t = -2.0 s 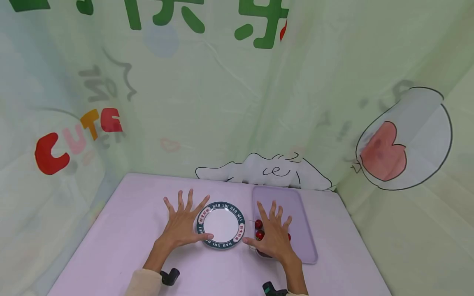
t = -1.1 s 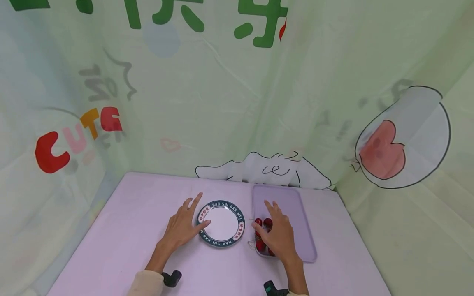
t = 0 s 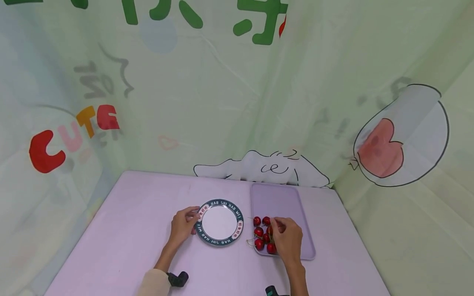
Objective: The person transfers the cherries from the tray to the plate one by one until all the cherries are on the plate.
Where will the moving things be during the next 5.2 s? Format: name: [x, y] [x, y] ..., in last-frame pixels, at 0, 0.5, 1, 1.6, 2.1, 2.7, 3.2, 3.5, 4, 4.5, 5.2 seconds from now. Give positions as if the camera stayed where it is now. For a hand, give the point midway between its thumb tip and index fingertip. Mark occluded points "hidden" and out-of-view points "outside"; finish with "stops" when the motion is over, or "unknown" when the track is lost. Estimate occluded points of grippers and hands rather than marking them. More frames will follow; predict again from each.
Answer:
right hand: [283, 219] [284, 223] [278, 227] [277, 228] [285, 228] [290, 227] stops

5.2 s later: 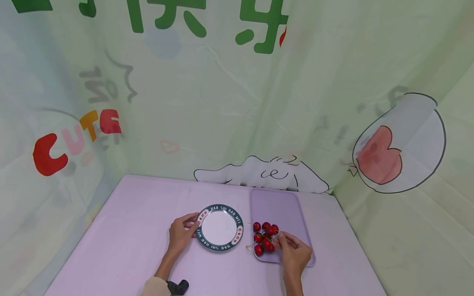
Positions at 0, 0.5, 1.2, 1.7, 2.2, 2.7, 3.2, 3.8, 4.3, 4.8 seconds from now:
pair of red cherries joined by stems: [270, 238] [269, 237] [267, 235] [265, 234] [261, 233] [258, 232] [262, 231] [265, 230] [267, 230] [261, 229]
right hand: [291, 231] [290, 231] [288, 230] [288, 229] [284, 228] [282, 227] [284, 226] [288, 228] [289, 228] [282, 227]

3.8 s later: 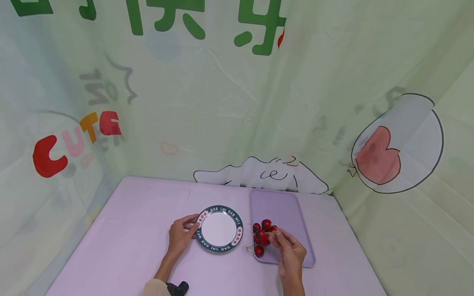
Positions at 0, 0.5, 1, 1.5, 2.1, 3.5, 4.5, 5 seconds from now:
pair of red cherries joined by stems: [264, 230] [266, 230] [261, 230] [251, 226] [240, 226] [217, 233] [213, 236] [212, 236]
right hand: [287, 228] [288, 229] [282, 227] [273, 224] [264, 223] [241, 229] [235, 230] [235, 231]

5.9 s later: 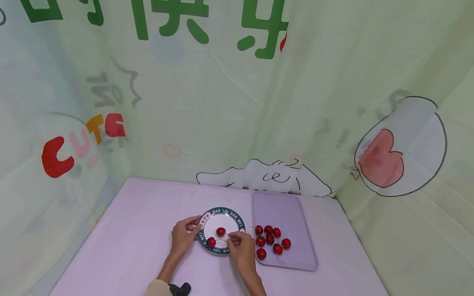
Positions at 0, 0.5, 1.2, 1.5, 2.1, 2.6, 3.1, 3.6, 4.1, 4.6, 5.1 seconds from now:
right hand: [239, 236] [245, 234] [266, 227] [273, 227] [282, 229] [285, 233] [288, 236] [289, 238] [295, 237] [304, 236] [310, 237]

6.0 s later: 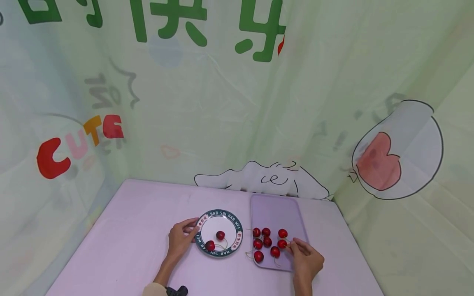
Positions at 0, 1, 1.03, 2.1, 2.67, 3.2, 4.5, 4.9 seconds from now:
pair of red cherries joined by stems: [283, 239] [279, 238] [279, 238] [272, 234] [268, 234] [265, 235] [257, 235] [253, 235]
right hand: [304, 239] [299, 239] [299, 239] [293, 235] [289, 234] [285, 234] [279, 235] [273, 235]

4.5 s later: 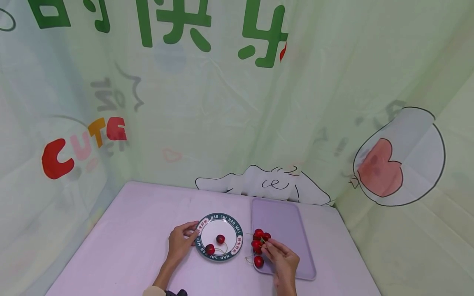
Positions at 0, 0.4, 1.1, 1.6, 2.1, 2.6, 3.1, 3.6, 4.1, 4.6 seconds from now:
pair of red cherries joined by stems: [258, 239] [253, 239] [246, 240] [241, 241] [234, 242] [228, 242] stops
right hand: [279, 240] [274, 240] [266, 240] [261, 241] [254, 241] [249, 240] [247, 239] [245, 241] [244, 243] [245, 245]

